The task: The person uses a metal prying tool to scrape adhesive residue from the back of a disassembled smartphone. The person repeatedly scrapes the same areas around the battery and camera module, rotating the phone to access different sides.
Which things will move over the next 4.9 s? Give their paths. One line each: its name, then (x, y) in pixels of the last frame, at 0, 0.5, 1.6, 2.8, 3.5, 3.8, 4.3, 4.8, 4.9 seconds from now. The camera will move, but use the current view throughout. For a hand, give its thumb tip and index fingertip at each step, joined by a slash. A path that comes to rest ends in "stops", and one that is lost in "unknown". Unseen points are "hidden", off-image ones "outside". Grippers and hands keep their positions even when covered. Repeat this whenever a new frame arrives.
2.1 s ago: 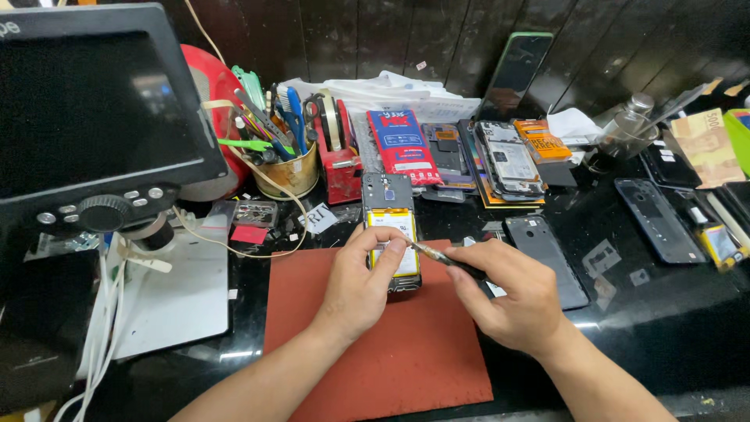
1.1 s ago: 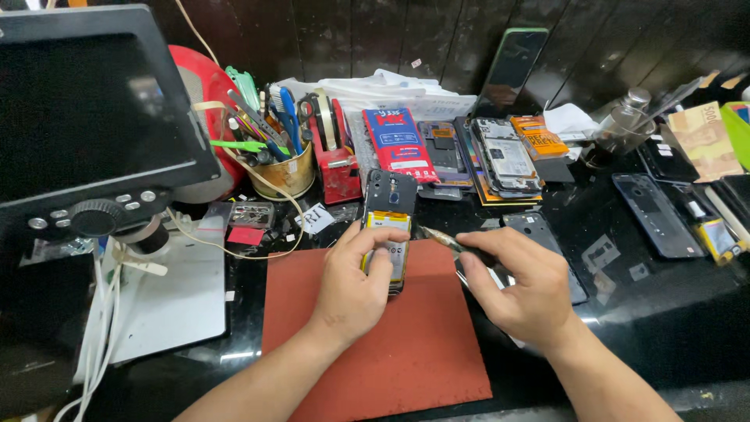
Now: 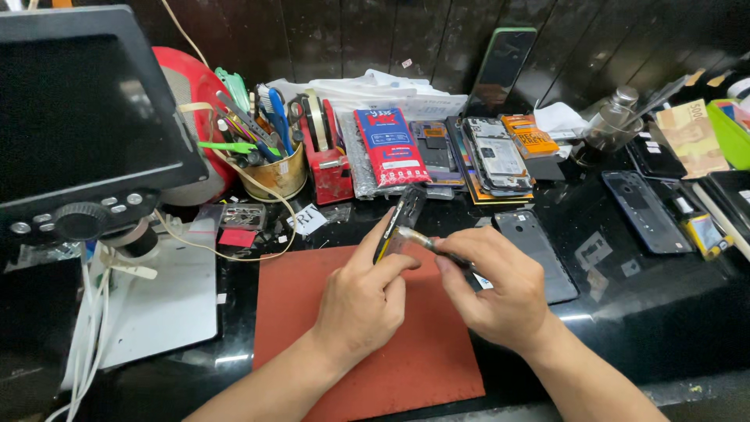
disassembled smartphone with yellow-edged battery: (396, 230) (397, 232) (400, 234) (398, 244) (388, 233) (388, 231) (376, 222) (354, 207) (354, 207)
metal prying tool with black handle: (444, 251) (445, 253) (447, 252) (440, 255) (439, 259) (440, 259) (447, 255) (415, 283) (412, 282)
left hand: (388, 278)/(415, 268) (391, 279)/(418, 270) (396, 281)/(419, 274) (398, 252)/(407, 251) (388, 240)/(397, 242) (388, 242)/(398, 240) (367, 231)/(382, 209) (336, 217)/(349, 180) (337, 216)/(349, 180)
right hand: (443, 256)/(439, 248) (459, 251)/(444, 224) (444, 257)/(442, 230) (439, 256)/(431, 244) (445, 261)/(433, 251) (445, 262)/(435, 251) (447, 260)/(444, 248) (415, 290)/(408, 277) (412, 290)/(406, 277)

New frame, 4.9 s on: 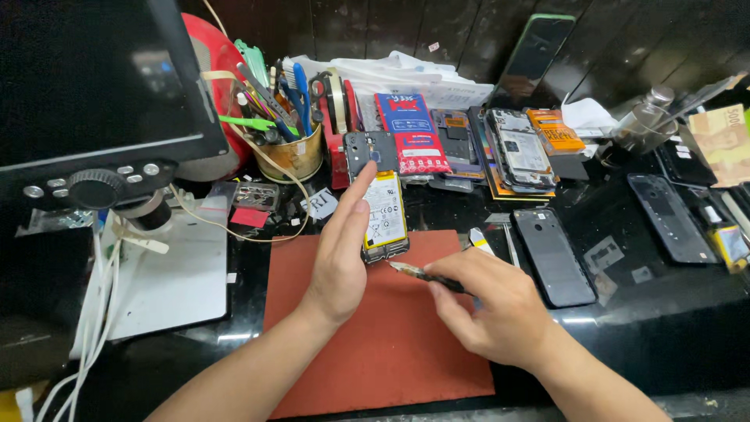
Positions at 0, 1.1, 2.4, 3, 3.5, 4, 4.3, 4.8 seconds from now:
disassembled smartphone with yellow-edged battery: (379, 196) (393, 202) (396, 203) (381, 203) (381, 205) (412, 224) stops
metal prying tool with black handle: (435, 278) (425, 275) (432, 279) (448, 265) (441, 271) (457, 248) (454, 250) (454, 257)
left hand: (361, 204)/(375, 167) (378, 221)/(393, 175) (380, 220)/(394, 176) (348, 189)/(370, 166) (350, 186)/(379, 169) (416, 239)/(425, 239) (414, 235)/(420, 238) (413, 233)/(415, 239)
right hand: (435, 286)/(429, 272) (431, 283)/(419, 256) (426, 286)/(413, 254) (454, 274)/(443, 261) (446, 281)/(433, 266) (463, 259)/(456, 251) (462, 262)/(445, 255) (458, 268)/(438, 259)

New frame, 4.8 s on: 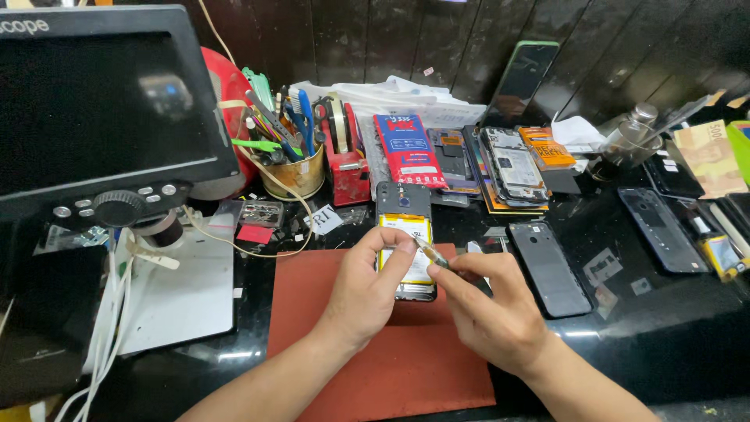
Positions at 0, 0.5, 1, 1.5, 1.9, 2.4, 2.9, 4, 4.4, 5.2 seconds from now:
metal prying tool with black handle: (450, 267) (463, 269) (465, 272) (468, 271) (481, 251) (480, 251) (478, 254) (472, 257) (473, 253) (466, 276)
left hand: (411, 245)/(413, 251) (407, 242)/(412, 245) (410, 246)/(414, 249) (413, 248)/(415, 253) (411, 253)/(416, 261) (419, 261)/(423, 262) (422, 267)/(425, 269) (419, 271)/(424, 270) (399, 239)/(403, 245) (405, 244)/(411, 252)
right hand: (454, 278)/(435, 270) (466, 275)/(465, 266) (463, 277)/(460, 269) (468, 276)/(467, 268) (484, 257)/(480, 251) (482, 255)/(478, 251) (481, 258)/(477, 227) (469, 262)/(464, 236) (472, 260)/(468, 243) (459, 279)/(451, 266)

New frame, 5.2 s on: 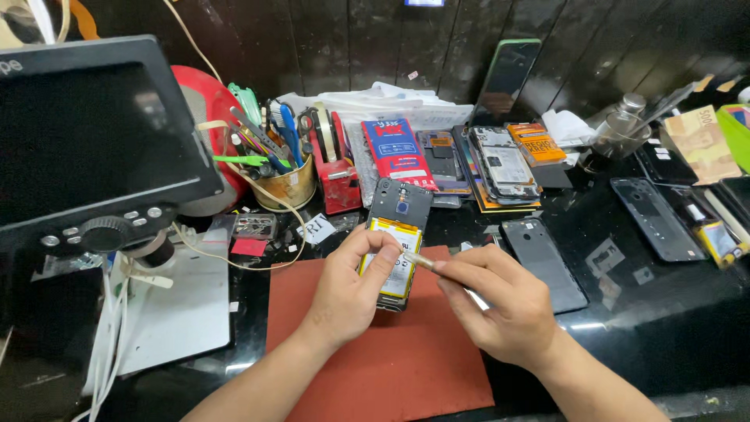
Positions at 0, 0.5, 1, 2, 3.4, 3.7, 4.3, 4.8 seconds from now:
disassembled smartphone with yellow-edged battery: (395, 238) (393, 238) (412, 246) (415, 250) (401, 250) stops
metal prying tool with black handle: (451, 277) (467, 261) (480, 240) (486, 247) (460, 263) (455, 270) (454, 278) (452, 271)
left hand: (391, 248)/(399, 255) (381, 262)/(406, 257) (394, 284)/(420, 277) (395, 294)/(423, 281) (399, 261)/(411, 249) (404, 259)/(413, 256) (402, 260)/(405, 263) (397, 252)/(401, 259)
right hand: (445, 279)/(436, 268) (466, 267)/(468, 256) (488, 249)/(480, 241) (482, 251)/(490, 216) (476, 255)/(461, 242) (469, 261)/(451, 248) (460, 269)/(441, 255) (452, 276)/(448, 265)

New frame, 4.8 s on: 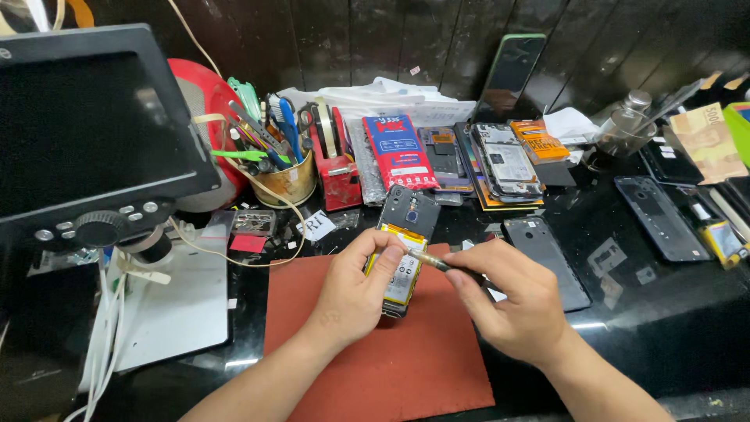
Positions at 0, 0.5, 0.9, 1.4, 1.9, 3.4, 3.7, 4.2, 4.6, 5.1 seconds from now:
metal prying tool with black handle: (454, 268) (454, 270) (457, 266) (491, 238) (490, 238) (483, 242) stops
left hand: (398, 249)/(402, 256) (398, 248)/(403, 257) (393, 247)/(403, 247) (388, 264)/(411, 259) (390, 268)/(414, 262) (391, 277)/(416, 267) (393, 276)/(417, 269) stops
right hand: (454, 273)/(449, 262) (458, 272)/(449, 261) (461, 269)/(453, 255) (495, 238)/(490, 218) (494, 240)/(489, 216) (477, 245)/(475, 210) (474, 246)/(480, 206) (477, 247)/(475, 208) (476, 245)/(474, 213) (473, 244)/(470, 232)

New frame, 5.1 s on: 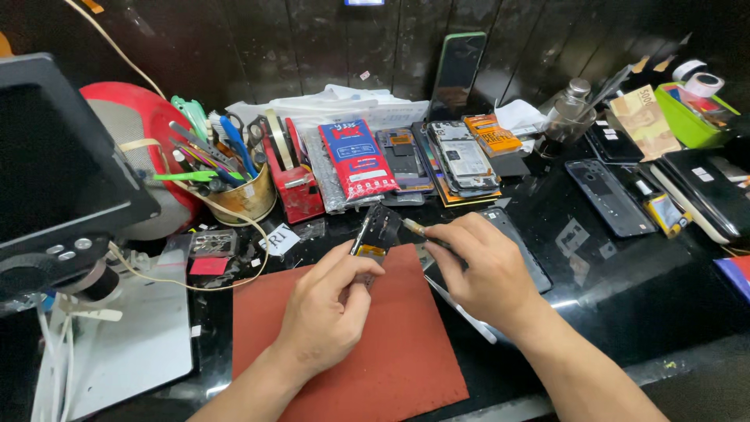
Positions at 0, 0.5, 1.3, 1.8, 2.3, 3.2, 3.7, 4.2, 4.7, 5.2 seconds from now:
disassembled smartphone with yellow-edged battery: (373, 247) (352, 250) (365, 260) (360, 256) (358, 253) (368, 248) (372, 250) (377, 253) stops
metal prying tool with black handle: (441, 241) (436, 242) (407, 268) (411, 270) (412, 268) (432, 244) (431, 249) stops
left hand: (356, 284)/(380, 278) (343, 267)/(364, 251) (370, 263)/(371, 267) (360, 257)/(367, 256) (360, 256)/(368, 253) (360, 282)/(384, 281) (359, 292)/(386, 286) (365, 297)/(392, 287) (368, 300)/(394, 287) (372, 301)/(393, 293)
right hand: (432, 243)/(428, 232) (428, 248)/(426, 231) (402, 271)/(394, 260) (408, 276)/(403, 261) (412, 274)/(406, 259) (431, 248)/(427, 240) (426, 253)/(425, 243) (434, 251)/(428, 231) (437, 252)/(434, 212) (433, 256)/(433, 217)

